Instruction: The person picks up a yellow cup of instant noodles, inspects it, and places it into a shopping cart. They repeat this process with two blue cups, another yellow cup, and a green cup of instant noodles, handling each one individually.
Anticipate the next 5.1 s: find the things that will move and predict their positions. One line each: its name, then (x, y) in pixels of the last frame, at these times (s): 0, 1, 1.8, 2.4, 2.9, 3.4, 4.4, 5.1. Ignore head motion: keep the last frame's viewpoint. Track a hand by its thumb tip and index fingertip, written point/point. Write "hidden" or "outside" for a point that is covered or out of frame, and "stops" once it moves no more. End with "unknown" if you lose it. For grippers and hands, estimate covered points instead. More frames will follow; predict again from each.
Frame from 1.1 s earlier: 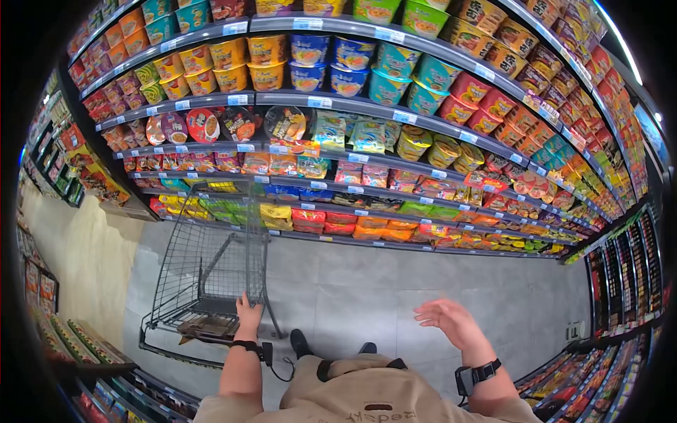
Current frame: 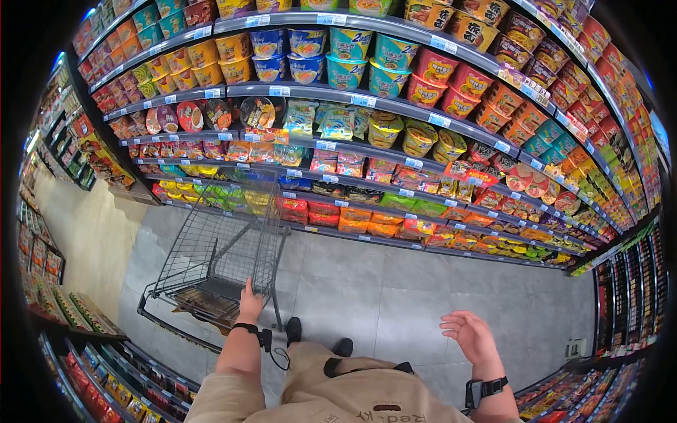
teal and yellow instant noodle cup: (350, 45) (350, 45) (350, 45) (350, 45) (347, 50) (349, 45) (313, 109) (168, 253)
left hand: (259, 297)/(248, 279) (264, 252)/(257, 242) (309, 161)/(301, 147) (328, 68)/(325, 51) (330, 59)/(327, 43) (334, 60)/(327, 42) (312, 150)/(287, 118) (172, 306)/(149, 280)
right hand: (471, 315)/(452, 313) (419, 227)/(404, 228) (440, 140)/(427, 141) (394, 85)/(388, 65) (364, 65)/(372, 49) (373, 66)/(374, 45) unknown

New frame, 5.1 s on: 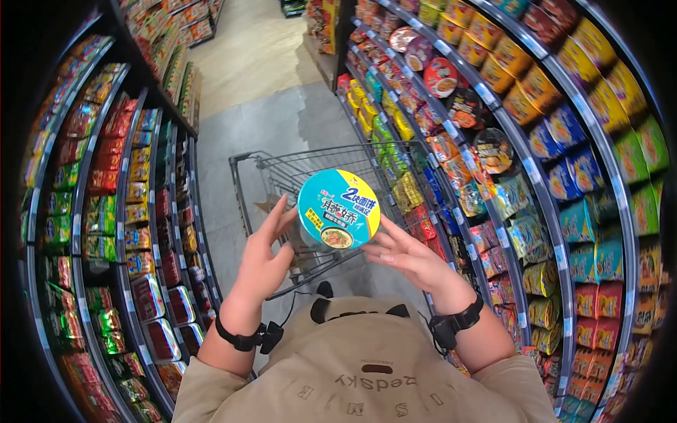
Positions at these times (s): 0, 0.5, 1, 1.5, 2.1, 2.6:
teal and yellow instant noodle cup: (338, 209) (327, 215) (344, 217) (347, 240) (341, 226) (338, 220)
left hand: (284, 249)/(286, 197) (301, 234)/(301, 214) (330, 228)/(326, 226) (337, 249)/(335, 252) (338, 232)/(333, 236) (306, 230)/(308, 220)
right hand: (385, 257)/(374, 215) (357, 232)/(355, 211) (358, 214)/(354, 216) (356, 238)/(355, 239) (361, 224)/(362, 225) (419, 220)/(411, 220)

